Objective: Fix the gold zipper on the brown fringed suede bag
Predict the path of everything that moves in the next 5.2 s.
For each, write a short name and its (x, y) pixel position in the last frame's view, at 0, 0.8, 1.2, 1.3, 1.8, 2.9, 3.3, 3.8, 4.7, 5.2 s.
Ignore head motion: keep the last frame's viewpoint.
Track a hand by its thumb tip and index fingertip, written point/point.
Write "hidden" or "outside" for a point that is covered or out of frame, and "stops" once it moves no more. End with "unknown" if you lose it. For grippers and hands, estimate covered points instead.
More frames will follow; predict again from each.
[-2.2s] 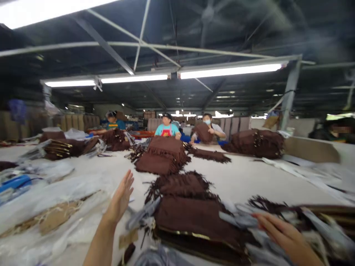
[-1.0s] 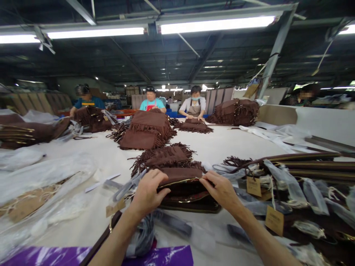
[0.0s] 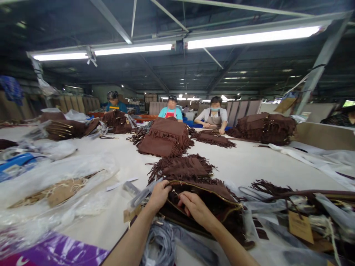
brown fringed suede bag with gold zipper: (200, 199) (201, 200) (204, 203) (205, 204) (203, 200) (200, 198) (204, 201) (206, 202) (212, 208) (210, 204)
brown wrist strap with gold clasp: (131, 237) (131, 237) (131, 237) (131, 237) (131, 237) (131, 237) (131, 237) (131, 237) (136, 224) (140, 208)
left hand: (171, 187)/(174, 188) (170, 188)/(173, 188) (173, 193)/(176, 192) (174, 195)/(177, 192) (172, 192)/(173, 187) (172, 188)/(170, 185) (172, 192)/(172, 189) (172, 192)/(174, 190) (140, 223)/(138, 227) (139, 208)/(138, 213)
right hand: (181, 193)/(180, 203) (181, 200)/(177, 194) (177, 201)/(170, 200) (178, 201)/(171, 201) (186, 199)/(189, 208) (186, 200)/(183, 201) (178, 198)/(180, 200) (175, 198)/(173, 200) (175, 203)/(173, 208) (175, 203)/(174, 209)

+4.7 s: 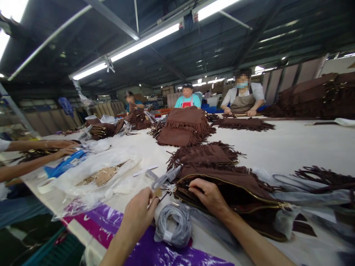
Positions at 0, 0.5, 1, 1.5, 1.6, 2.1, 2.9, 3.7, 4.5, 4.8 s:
brown wrist strap with gold clasp: (152, 201) (154, 188) (152, 200) (131, 208) (131, 207) (128, 227) (165, 170) (190, 176) (190, 179) (191, 181)
left hand: (158, 201)/(157, 204) (156, 189)/(155, 193) (157, 194)/(153, 197) (133, 205)/(136, 200) (129, 204)/(134, 200) (133, 218)/(130, 220) (171, 158)/(168, 165) (197, 170)/(194, 172) (188, 182)/(189, 178) (187, 181)/(190, 184)
right hand: (189, 187)/(188, 191) (190, 187)/(189, 192) (190, 188)/(190, 193) (190, 189)/(191, 194) (190, 189)/(191, 194) (190, 191)/(190, 195) (191, 187)/(191, 192) (192, 185)/(192, 189) (193, 186)/(195, 187) (193, 186)/(196, 188)

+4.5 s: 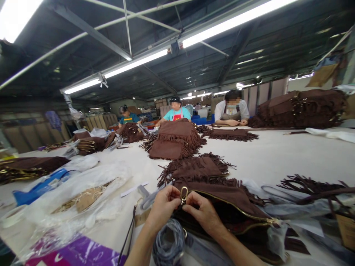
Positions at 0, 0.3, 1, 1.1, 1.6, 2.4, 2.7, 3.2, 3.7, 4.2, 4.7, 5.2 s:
brown wrist strap with gold clasp: (183, 198) (183, 200) (191, 210) (191, 209) (188, 200) (187, 204) hidden hidden hidden hidden hidden hidden
left hand: (179, 203)/(181, 197) (179, 201)/(182, 205) (189, 211)/(192, 209) (190, 211)/(193, 210) (186, 204)/(187, 204) (184, 197)/(184, 202) (184, 197)/(184, 203) (185, 201)/(184, 205) (186, 208)/(185, 210) (183, 206)/(184, 208) stops
right hand: (184, 206)/(188, 208) (185, 206)/(189, 208) (186, 189)/(190, 198) (188, 186)/(190, 195) (188, 188)/(187, 187) (187, 193)/(186, 196) (186, 195)/(185, 198) (188, 197)/(185, 203) (187, 202)/(185, 208) (187, 200)/(189, 207) stops

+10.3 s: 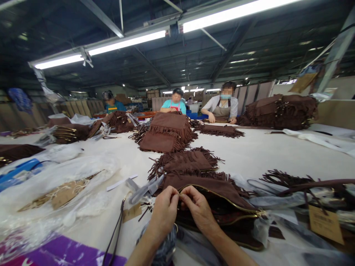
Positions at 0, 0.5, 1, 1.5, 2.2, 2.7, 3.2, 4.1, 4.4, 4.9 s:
brown fringed suede bag with gold zipper: (211, 199) (211, 199) (205, 204) (198, 202) (192, 201) (195, 203) (197, 197) (195, 202) (191, 203) (196, 207)
coiled strap in grey plastic wrap: (165, 247) (165, 247) (145, 258) (145, 259) hidden hidden hidden hidden hidden hidden
left hand: (177, 195)/(178, 201) (176, 197)/(179, 202) (165, 192)/(172, 188) (168, 190)/(172, 193) (151, 182)/(158, 188) (157, 192)/(168, 191) (201, 218)/(209, 220) (262, 264)/(255, 231) (230, 229)/(233, 210) (215, 222)/(223, 224)
right hand: (180, 193)/(182, 199) (180, 194)/(182, 200) (165, 240)/(167, 241) outside/(170, 258) (214, 233)/(200, 215) (272, 215)/(251, 198) (262, 230)/(260, 222) (262, 241)/(265, 254) (262, 232)/(267, 248) (278, 245)/outside

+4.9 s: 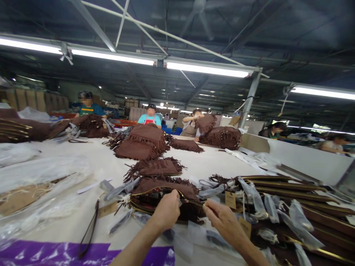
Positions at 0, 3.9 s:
brown fringed suede bag with gold zipper: (165, 194) (230, 176)
long strap in grey plastic wrap: (144, 220) (151, 224)
left hand: (176, 203)/(181, 204) (153, 227)/(162, 218)
right hand: (205, 207)/(209, 218) (153, 211)/(155, 219)

